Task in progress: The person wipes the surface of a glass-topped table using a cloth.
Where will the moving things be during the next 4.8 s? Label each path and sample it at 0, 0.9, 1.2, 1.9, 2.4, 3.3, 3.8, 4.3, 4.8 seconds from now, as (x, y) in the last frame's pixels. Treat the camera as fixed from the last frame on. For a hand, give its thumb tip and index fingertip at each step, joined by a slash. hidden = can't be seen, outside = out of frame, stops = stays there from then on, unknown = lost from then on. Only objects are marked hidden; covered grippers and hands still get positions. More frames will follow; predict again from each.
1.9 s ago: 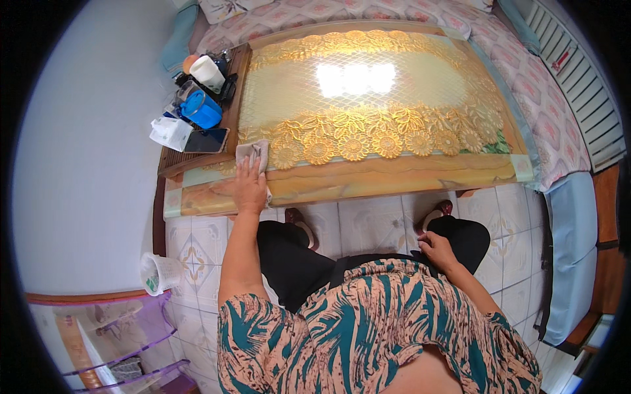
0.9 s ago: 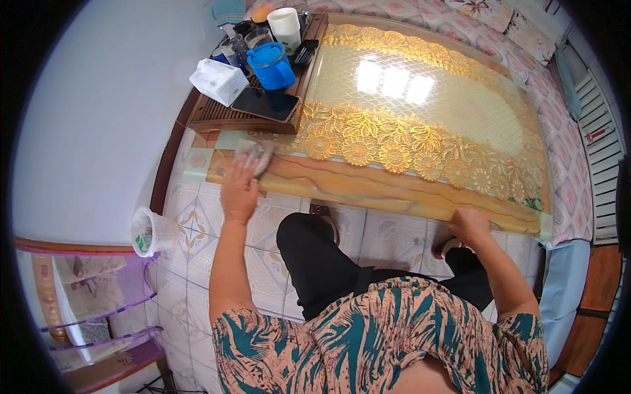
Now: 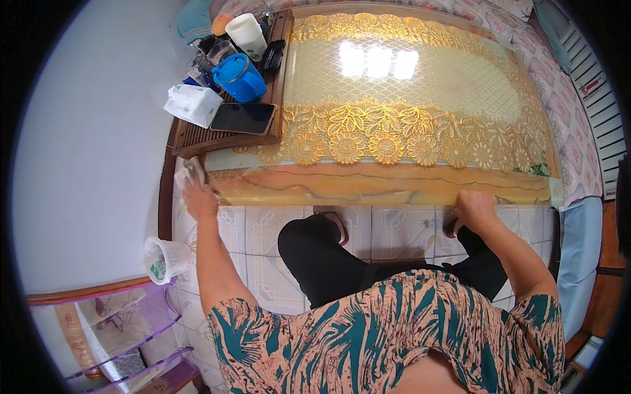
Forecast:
gray cleaning cloth: (189, 175) (301, 130) (301, 123) (411, 159) (409, 142) (480, 159) (420, 114) (542, 164) (460, 144)
left hand: (204, 186)/(197, 173) (306, 150)/(300, 130) (308, 139)/(300, 121) (354, 142)/(338, 125) (345, 153)/(331, 137) (341, 154)/(326, 139) (335, 158)/(323, 144) (329, 158)/(317, 142) (321, 159)/(308, 145)
right hand: (456, 211)/(465, 205) (446, 230)/(453, 227) (456, 261)/(461, 259) (427, 193)/(435, 179) (388, 169)/(394, 143) (468, 182)/(476, 165) (418, 137)/(416, 120) (527, 171)/(537, 164) (454, 169)/(455, 151)

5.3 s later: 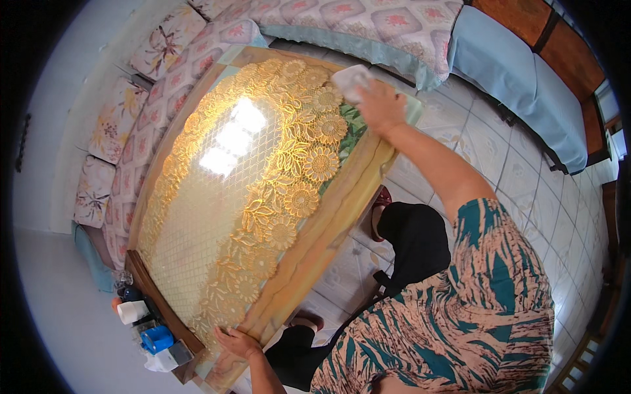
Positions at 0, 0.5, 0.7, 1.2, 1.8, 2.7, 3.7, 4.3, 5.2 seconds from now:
gray cleaning cloth: (354, 85) (376, 136) (310, 230) (376, 132) (267, 290) (403, 104) (312, 247) (281, 333) (244, 356)
left hand: (228, 329)/(215, 327) (226, 324)/(215, 322) (226, 321)/(215, 320) (227, 317)/(215, 317) (227, 318)/(215, 317) (228, 319)/(215, 318) (225, 301)/(219, 298) (268, 331)/(268, 321) (249, 347)/(239, 344)
right hand: (360, 107)/(358, 88) (382, 167)/(378, 146) (335, 246)/(321, 232) (390, 157)/(381, 138) (295, 294)/(279, 288) (395, 125)/(407, 103) (301, 264)/(318, 235) (286, 334)/(274, 313) (308, 310)/(309, 306)

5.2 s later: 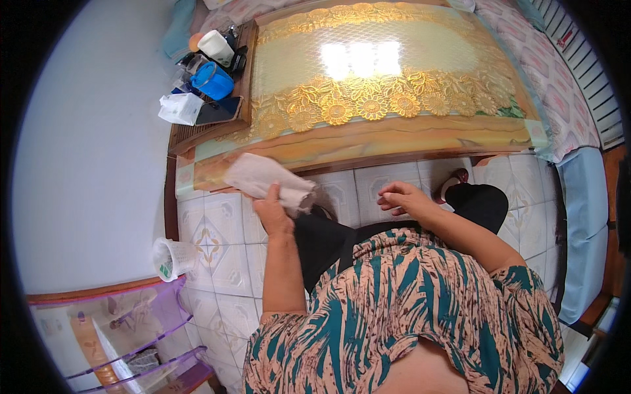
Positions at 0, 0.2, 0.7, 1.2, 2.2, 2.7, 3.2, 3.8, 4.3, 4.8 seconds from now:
gray cleaning cloth: (268, 180) (228, 160) (289, 152) (190, 177) (253, 155) (263, 116) (271, 101) (367, 107) (368, 95) (527, 115)
left hand: (278, 181)/(265, 172) (247, 179)/(236, 166) (289, 177)/(286, 154) (192, 194)/(189, 185) (259, 178)/(248, 155) (275, 128)/(258, 115) (280, 116)/(265, 108) (316, 117)/(302, 106) (309, 129)/(294, 115) (306, 129)/(293, 114)
right hand: (385, 193)/(381, 195) (394, 195)/(389, 194) (412, 164)/(414, 153) (452, 163)/(453, 138) (449, 166)/(452, 147) (439, 166)/(442, 147) (434, 168)/(436, 152) (398, 134)/(407, 116) (372, 125)/(373, 100) (513, 130)/(521, 116)

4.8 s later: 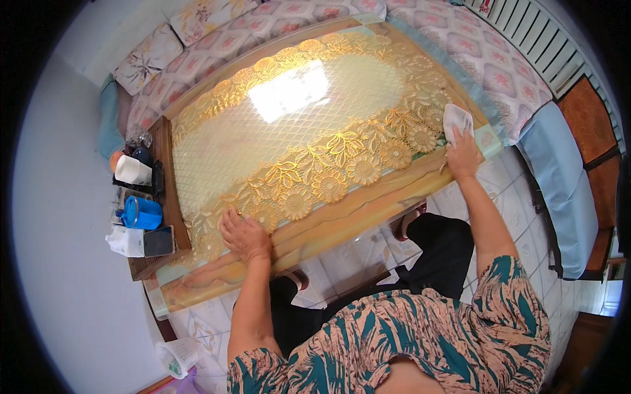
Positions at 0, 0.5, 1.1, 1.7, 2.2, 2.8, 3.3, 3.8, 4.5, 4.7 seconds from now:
gray cleaning cloth: (457, 126) (272, 194) (413, 74) (428, 123) (428, 125) (483, 145) (306, 202) (449, 128) (356, 112) (417, 95)
left hand: (247, 218)/(231, 208) (245, 223)/(229, 213) (237, 229)/(223, 219) (238, 225)/(224, 215) (237, 221)/(224, 211) (240, 221)/(226, 210) stops
right hand: (446, 146)/(452, 128) (291, 218)/(279, 201) (412, 91)/(410, 79) (421, 149)/(421, 131) (426, 154)/(424, 136) (463, 165)/(475, 149) (322, 236)/(311, 213) (433, 150)/(441, 131) (363, 136)/(354, 121) (417, 114)/(416, 98)

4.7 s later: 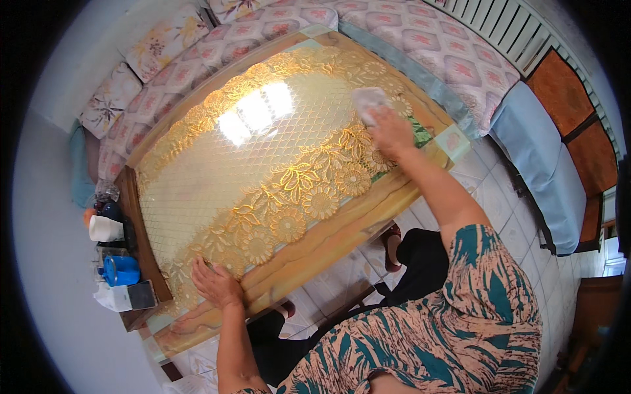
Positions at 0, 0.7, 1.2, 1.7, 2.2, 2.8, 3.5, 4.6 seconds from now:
gray cleaning cloth: (372, 105) (425, 149) (336, 216) (382, 178) (253, 251) (261, 254) (344, 136) (355, 179)
left hand: (215, 265)/(199, 257) (214, 264)/(198, 256) (208, 269)/(191, 259) (188, 300)/(177, 302) (190, 303)/(178, 303) (193, 304)/(181, 305) (195, 304)/(182, 306) (257, 302)/(238, 290)
right hand: (374, 127)/(372, 109) (413, 177)/(419, 155) (358, 243)/(345, 223) (384, 211)/(380, 189) (277, 272)/(263, 253) (285, 275)/(268, 257) (345, 162)/(345, 141) (355, 208)/(352, 183)

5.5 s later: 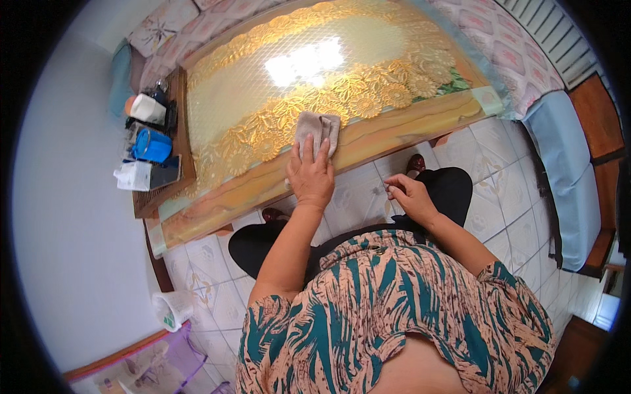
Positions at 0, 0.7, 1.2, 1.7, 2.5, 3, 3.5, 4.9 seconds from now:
gray cleaning cloth: (317, 134) (224, 183) (295, 162) (192, 210) (150, 235) (182, 211) (257, 173) (286, 210)
left hand: (326, 164)/(324, 142) (244, 198)/(235, 184) (303, 191)/(302, 171) (205, 227)/(197, 214) (163, 241)/(153, 233) (199, 225)/(189, 212) (265, 199)/(263, 180) (271, 201)/(274, 190)
right hand: (391, 188)/(388, 181) (388, 199)/(387, 193) (370, 167)/(375, 157) (384, 164)/(381, 142) (391, 166)/(389, 148) (390, 159)/(388, 148) (388, 156)/(386, 144) (385, 158)/(383, 146)

